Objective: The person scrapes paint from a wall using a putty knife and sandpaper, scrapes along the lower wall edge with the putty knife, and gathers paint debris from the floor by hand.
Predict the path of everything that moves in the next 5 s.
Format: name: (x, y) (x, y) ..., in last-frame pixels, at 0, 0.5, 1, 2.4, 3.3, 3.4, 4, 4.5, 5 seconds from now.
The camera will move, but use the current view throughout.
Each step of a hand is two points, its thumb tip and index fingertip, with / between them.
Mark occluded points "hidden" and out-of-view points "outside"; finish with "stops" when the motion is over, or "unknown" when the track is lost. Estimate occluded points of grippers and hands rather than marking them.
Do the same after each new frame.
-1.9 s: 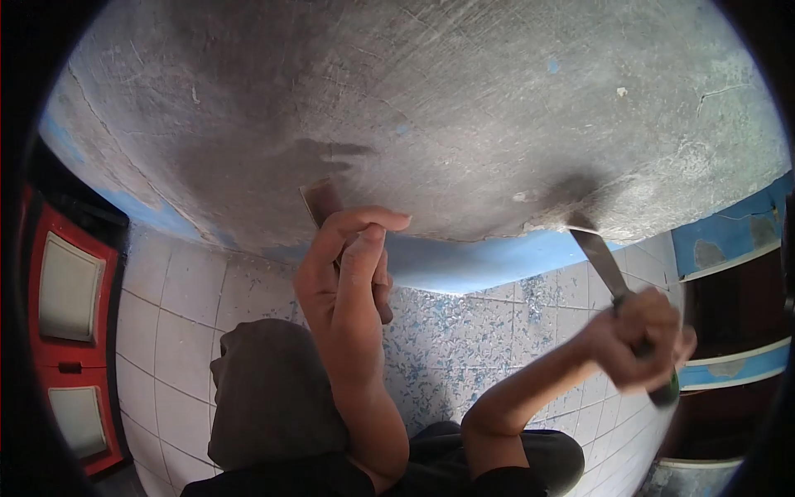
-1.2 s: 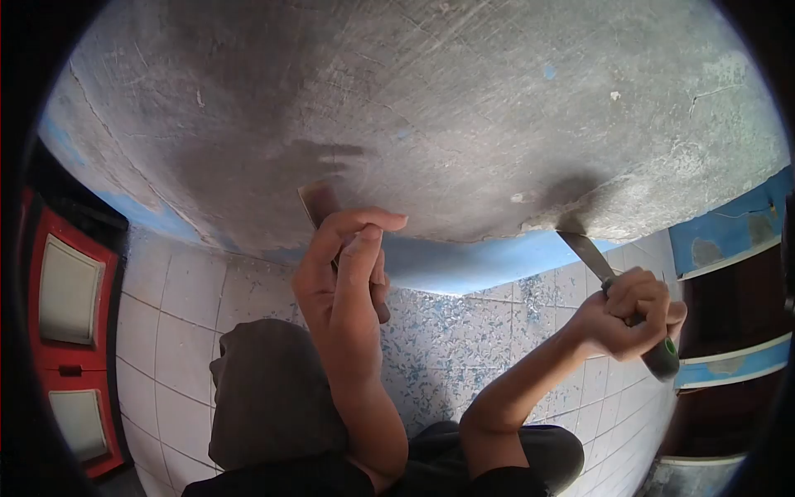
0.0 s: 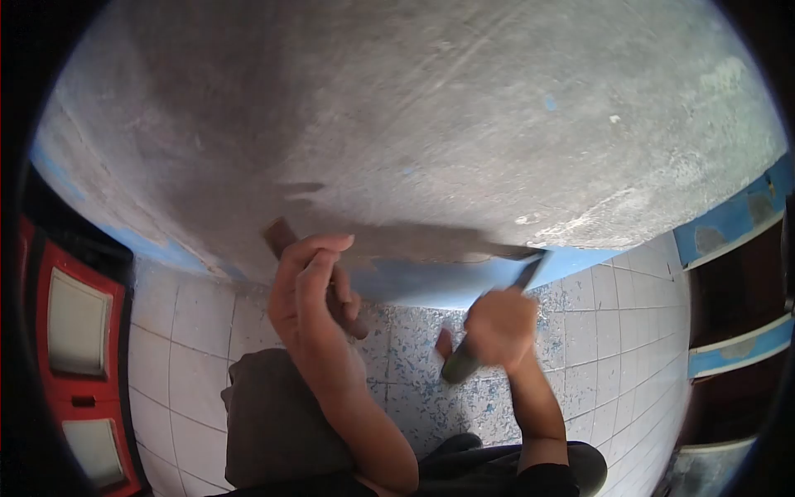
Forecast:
putty knife with green-black handle: (499, 316) (533, 302) (497, 312) (482, 340) (510, 306) (489, 344) (498, 348) (480, 346) (488, 348)
rolled brown sandpaper: (316, 278) (355, 286) (379, 289) (393, 293) (387, 293) (396, 294) (398, 293) (406, 289) (406, 288)
left hand: (319, 253)/(339, 242) (346, 255)/(360, 242) (369, 256)/(381, 242) (387, 260)/(397, 247) (381, 258)/(390, 242) (392, 258)/(397, 243) (395, 260)/(402, 248) (403, 255)/(407, 242) (403, 253)/(409, 242)
right hand: (454, 336)/(476, 340) (466, 366)/(486, 356) (445, 384)/(461, 372) (450, 385)/(472, 383) (463, 352)/(485, 349) (447, 406)/(470, 401) (473, 375)/(494, 371) (449, 381)/(469, 374) (451, 395)/(477, 380)

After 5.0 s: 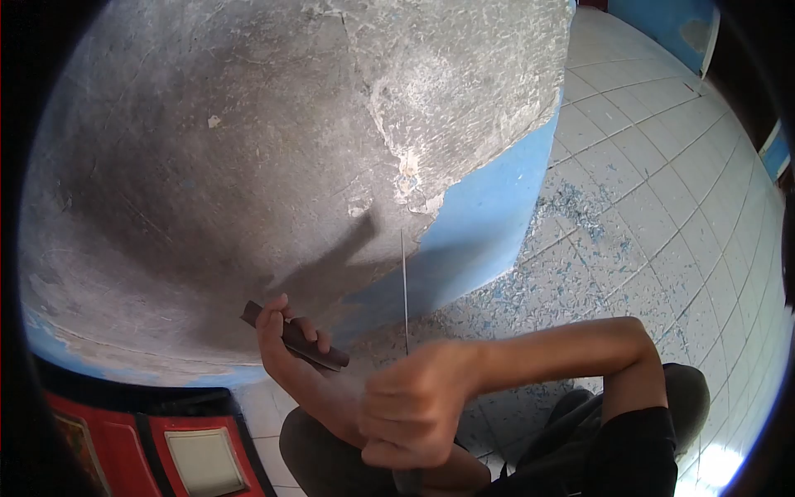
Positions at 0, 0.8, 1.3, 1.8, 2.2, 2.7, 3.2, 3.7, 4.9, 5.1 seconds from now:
putty knife with green-black handle: (407, 350) (418, 307) (398, 363) (431, 305) (431, 313) (548, 146) (711, 121) (734, 151) outside outside
rolled brown sandpaper: (294, 337) (294, 338) (305, 334) (309, 330) (319, 324) (321, 329) (337, 321) (316, 315) (267, 305) (265, 306)
left hand: (268, 316)/(279, 302) (268, 318)/(280, 303) (277, 312)/(288, 298) (284, 307)/(295, 293) (296, 301)/(308, 286) (297, 307)/(305, 290) (320, 299)/(333, 284) (314, 292)/(326, 280) (272, 298)/(285, 285) (269, 295)/(286, 288)
right hand: (380, 411)/(398, 390) (388, 374)/(391, 364) (376, 397)/(383, 386) (398, 354)/(399, 337) (400, 367)/(415, 352) (517, 147)/(539, 143) unknown

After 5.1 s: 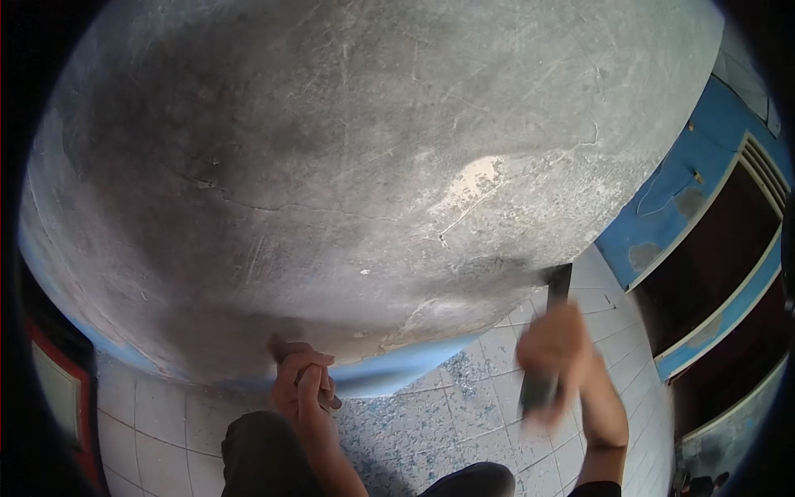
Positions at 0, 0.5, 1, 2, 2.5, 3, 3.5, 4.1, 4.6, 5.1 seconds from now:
putty knife with green-black handle: (549, 333) (501, 389) (473, 470) (443, 435) (428, 456) (360, 486) (356, 489) outside (409, 421) (396, 409)
rolled brown sandpaper: (306, 373) (327, 377) (376, 395) (393, 401) (402, 396) (403, 414) (299, 422) (266, 445) (275, 459) (270, 467)
left hand: (315, 369)/(327, 370) (336, 394)/(297, 350) (379, 401)/(358, 365) (397, 404)/(396, 373) (403, 400)/(404, 370) (404, 418)/(415, 402) (294, 429)/(298, 423) (257, 447)/(265, 443) (264, 462)/(276, 457) (262, 472)/(270, 468)
right hand: (519, 412)/(534, 371) (493, 393)/(499, 400) (443, 468)/(445, 461) (459, 428)/(460, 422) (441, 457)/(441, 445) (366, 479)/(363, 472) (367, 480)/(363, 472) (371, 481)/(367, 475) (426, 418)/(422, 415) (412, 410)/(412, 406)

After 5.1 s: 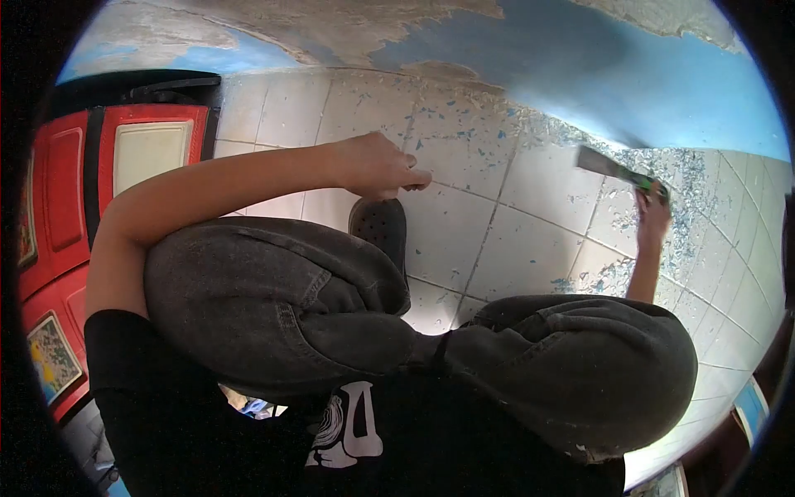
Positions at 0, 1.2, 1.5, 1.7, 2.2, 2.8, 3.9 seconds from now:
putty knife with green-black handle: (622, 174) (460, 115) (415, 96) (424, 110) (543, 164) (535, 182) (563, 148)
rolled brown sandpaper: (412, 183) (384, 148) (413, 168) (417, 167) (421, 168) (421, 158) (423, 179)
left hand: (396, 189)/(412, 185) (367, 180)/(369, 175) (381, 195)/(388, 195) (387, 194)/(395, 198) (397, 202)/(404, 204) (398, 194)/(404, 195) (390, 212)/(407, 217)
right hand: (642, 188)/(642, 184) (481, 114)/(493, 111) (425, 95)/(430, 105) (430, 107)/(447, 110) (565, 158)/(566, 163) (559, 180)/(560, 181) (581, 144)/(580, 145)

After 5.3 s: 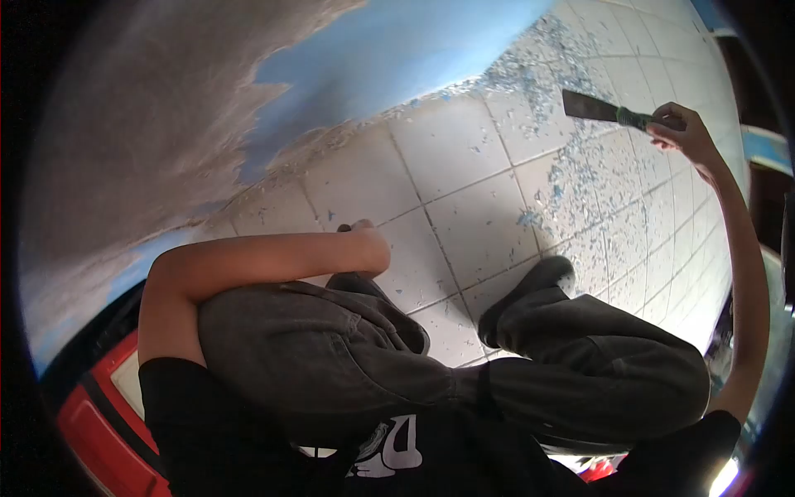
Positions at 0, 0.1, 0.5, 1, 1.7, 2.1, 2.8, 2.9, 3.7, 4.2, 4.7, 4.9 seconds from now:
putty knife with green-black handle: (621, 116) (633, 162) (518, 302) (498, 299) (489, 257) (469, 279) (453, 266) (483, 193) (660, 260) (593, 365) (642, 244) (639, 327)
rolled brown sandpaper: (345, 230) (351, 223) (353, 215) (457, 260) (445, 256) (444, 249) (418, 244) (416, 245) (501, 190) (548, 159) (573, 199) (574, 197)
left hand: (357, 272)/(368, 264) (362, 263)/(373, 254) (357, 258)/(365, 247) (440, 265)/(453, 260) (427, 258)/(441, 254) (427, 252)/(439, 248) (402, 251)/(411, 245) (401, 251)/(410, 244) (382, 215)/(387, 206) (540, 177)/(546, 175) (566, 206)/(571, 202) (567, 205)/(572, 202)
right hand: (649, 126)/(651, 126) (656, 167)/(659, 160) (534, 292)/(535, 279) (517, 276)/(514, 259) (500, 245)/(502, 237) (486, 262)/(486, 254) (463, 246)/(466, 240) (501, 189)/(501, 189) (670, 280)/(667, 273) (606, 359)/(602, 363) (646, 247)/(644, 250) (643, 331)/(643, 333)

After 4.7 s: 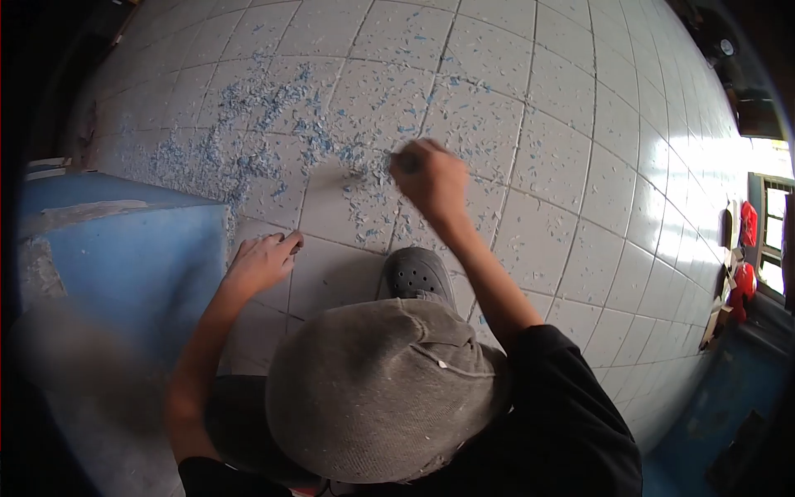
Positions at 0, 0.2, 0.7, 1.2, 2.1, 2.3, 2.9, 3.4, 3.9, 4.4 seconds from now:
putty knife with green-black handle: (400, 163) (568, 198) (392, 165) (571, 168) (374, 73) (664, 189) outside (291, 263) (279, 350) (226, 346)
rolled brown sandpaper: (291, 241) (294, 234) (344, 217) (326, 209) (157, 108) (131, 234) (43, 241) (44, 246) (44, 245) (45, 252)
left hand: (287, 257)/(294, 243) (293, 250)/(299, 237) (336, 237)/(343, 222) (313, 220)/(323, 208) (158, 125)/(162, 101) (133, 261)/(137, 228) (47, 259)/(55, 244) unknown
right hand: (409, 158)/(419, 158) (578, 196)/(583, 197) (401, 161)/(411, 162) (567, 157)/(572, 165) (359, 27)/(388, 38) (652, 10)/(674, 67) (324, 460)/(348, 450) (279, 272)/(304, 261) (215, 289)/(229, 277) (214, 365)/(213, 355)

